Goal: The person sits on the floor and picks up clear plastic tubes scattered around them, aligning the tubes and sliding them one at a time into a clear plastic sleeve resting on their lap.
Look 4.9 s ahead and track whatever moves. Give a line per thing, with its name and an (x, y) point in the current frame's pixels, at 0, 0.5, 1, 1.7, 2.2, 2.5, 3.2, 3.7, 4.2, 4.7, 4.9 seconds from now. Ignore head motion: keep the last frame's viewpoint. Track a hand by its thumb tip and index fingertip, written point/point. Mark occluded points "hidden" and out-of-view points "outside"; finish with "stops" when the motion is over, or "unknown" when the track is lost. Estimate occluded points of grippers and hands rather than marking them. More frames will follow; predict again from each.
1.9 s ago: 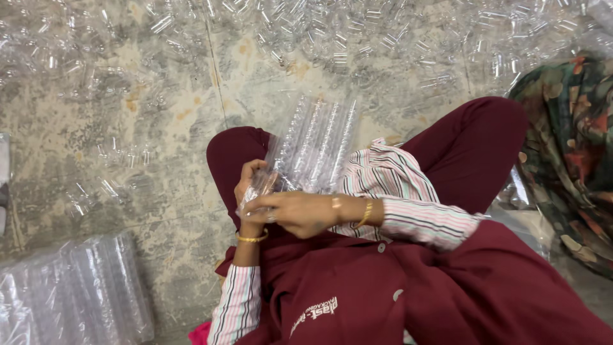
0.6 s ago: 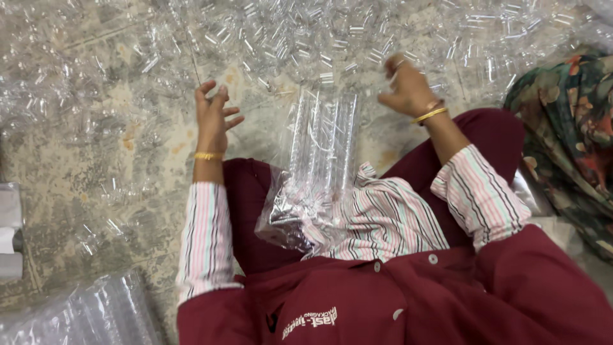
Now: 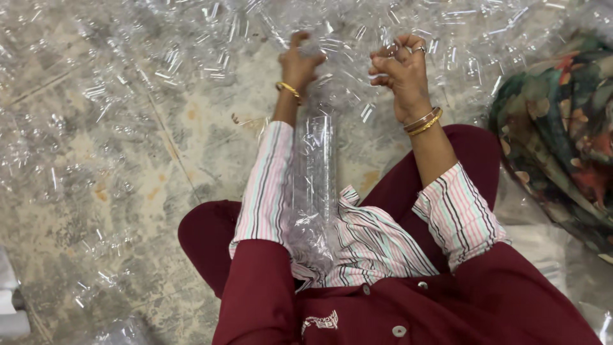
stack of clear plastic tubes: (388, 52) (410, 37) (392, 50) (360, 76) (356, 77) (330, 68) (405, 46) (405, 44) (404, 49) (401, 45) (405, 44)
left hand: (328, 53)/(312, 32) (330, 84)/(343, 78) (366, 116)/(378, 83) (273, 6)/outside (295, 28)/(270, 12) (336, 74)/(301, 30) outside (306, 19)/outside (328, 31)/(321, 7) (321, 51)/(314, 31) (309, 19)/(304, 1)
right hand: (379, 61)/(397, 41) (396, 49)/(405, 29) (381, 64)/(388, 29) (349, 79)/(344, 67) (353, 65)/(350, 74) (343, 86)/(343, 74) (438, 26)/(394, 21) (435, 24)/(393, 19) (433, 32)/(391, 28) (433, 29)/(390, 21) (435, 27)/(394, 22)

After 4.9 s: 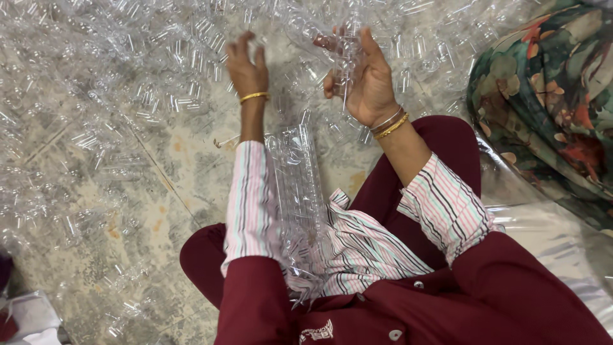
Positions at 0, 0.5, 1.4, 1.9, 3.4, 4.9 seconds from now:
clear plastic sleeve filled with tubes: (297, 206) (297, 206) (297, 206) (297, 206) (271, 209) (300, 208)
stack of clear plastic tubes: (349, 53) (338, 55) (312, 90) (219, 137) (219, 330) hidden
left hand: (261, 40)/(252, 25) (243, 51)/(246, 32) (230, 83)/(185, 53) (153, 155)/(172, 122) outside/(206, 340) (338, 177)/(361, 157)
right hand: (372, 32)/(335, 32) (360, 42)/(327, 46) (338, 72)/(298, 83) (308, 144)/(286, 143) (249, 305)/(208, 315) (457, 149)/(462, 135)

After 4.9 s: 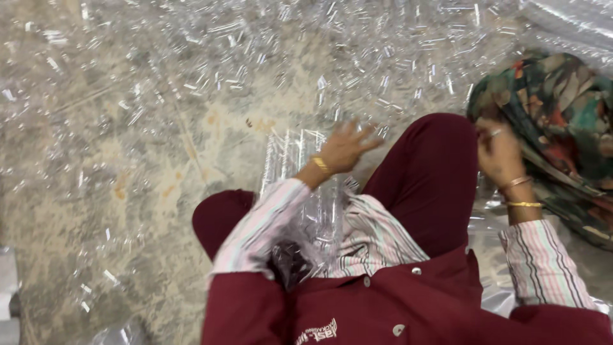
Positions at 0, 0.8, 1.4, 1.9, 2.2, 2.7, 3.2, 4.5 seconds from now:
stack of clear plastic tubes: hidden hidden (347, 61) (386, 52) (355, 55) (369, 56) (390, 33) (407, 38)
left hand: (359, 157)/(383, 139) (309, 79)/(314, 59) (350, 69)/(333, 40) (331, 80)/(335, 59) (353, 48)/(331, 19) (313, 79)/(303, 58) (353, 12)/outside (360, 47)/(371, 29)
right hand: (464, 138)/(468, 127) (381, 88)/(372, 70) (355, 77)/(357, 56) (381, 47)/(382, 41) (359, 61)/(352, 47) (361, 56)/(356, 59) (403, 27)/(381, 33) (433, 17)/(402, 12)

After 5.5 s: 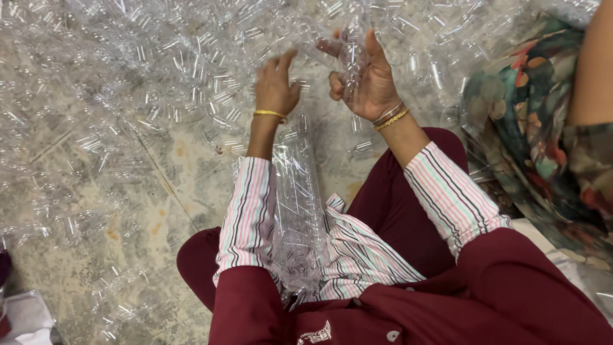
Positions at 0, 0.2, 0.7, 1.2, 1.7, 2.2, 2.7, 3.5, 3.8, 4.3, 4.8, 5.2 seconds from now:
stack of clear plastic tubes: (352, 58) (352, 59) (343, 53) (347, 53) (334, 58) (326, 72) (264, 109) (242, 203) (242, 216) (187, 238) (162, 261) (179, 281)
clear plastic bag: hidden hidden hidden hidden hidden hidden hidden hidden hidden (263, 196) (259, 238) (269, 228)
left hand: (302, 81)/(293, 48) (291, 90)/(291, 70) (243, 50)/(236, 23) (230, 56)/(193, 24) (218, 55)/(190, 36) (265, 66)/(276, 44) (238, 120)/(243, 87) (271, 244)/(258, 221) (251, 261)/(232, 241) (262, 262)/(232, 242) (248, 268)/(214, 264) (256, 282)/(222, 279)
right hand: (376, 33)/(335, 34) (375, 33)/(335, 34) (356, 39)/(331, 44) (367, 32)/(333, 39) (357, 41)/(325, 52) (355, 47)/(315, 66) (311, 135)/(300, 138) (343, 96)/(367, 44) (429, 72)/(439, 60) (267, 244)/(272, 229) (270, 270)/(289, 262) (268, 263)/(279, 257)

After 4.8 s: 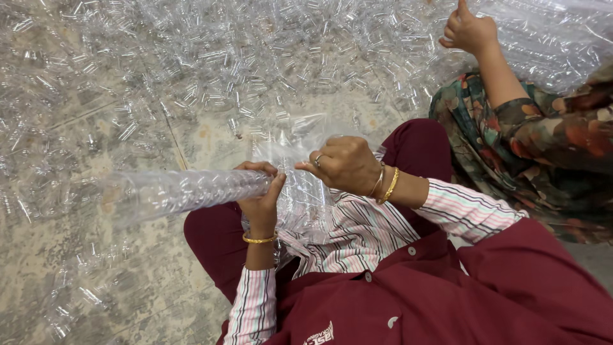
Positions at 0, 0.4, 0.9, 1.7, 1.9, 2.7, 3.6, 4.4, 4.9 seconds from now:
stack of clear plastic tubes: (190, 190) (202, 209) (128, 234) (257, 174) (269, 156) (300, 174) (333, 171) stops
clear plastic bag: (302, 139) (311, 132) (294, 158) (301, 127) (332, 110) (297, 186) (302, 186) (307, 176) (307, 176)
left hand: (282, 176)/(257, 165) (289, 186)/(264, 175) (248, 186)/(219, 182) (252, 205)/(235, 191) (266, 200)/(241, 185) (296, 211)/(300, 192) (260, 116)/(257, 109) (257, 106)/(261, 89) (251, 101)/(255, 77)
right hand: (305, 170)/(321, 164) (305, 162)/(312, 164) (316, 136)/(335, 143) (323, 133)/(291, 89) (299, 175)/(246, 157) (274, 276)/(220, 289) (318, 164)/(304, 152) (316, 75)/(328, 53) (315, 64)/(309, 75)

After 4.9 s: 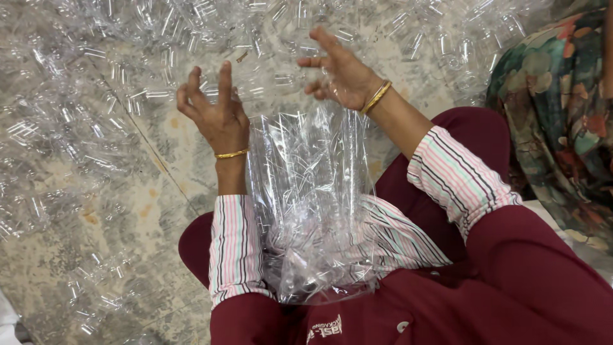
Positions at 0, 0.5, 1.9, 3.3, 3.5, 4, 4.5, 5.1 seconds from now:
small clear plastic tube: hidden (273, 94) (260, 96) (224, 101) (236, 128) (238, 261) hidden hidden
short stack of clear plastic tubes: (324, 75) (293, 95) (311, 54) (288, 78) (294, 107) (274, 220) (295, 183) (295, 179)
left hand: (228, 95)/(228, 64) (285, 105)/(297, 81) (235, 97)/(250, 83) (241, 95)/(225, 74) (255, 129)/(240, 105) (261, 247)/(246, 246) outside (306, 216)/(267, 189)
right hand: (322, 34)/(312, 35) (290, 107)/(281, 69) (326, 46)/(329, 19) (289, 101)/(285, 65) (290, 128)/(280, 93) (286, 236)/(259, 208) (294, 202)/(279, 174) (303, 192)/(282, 175)

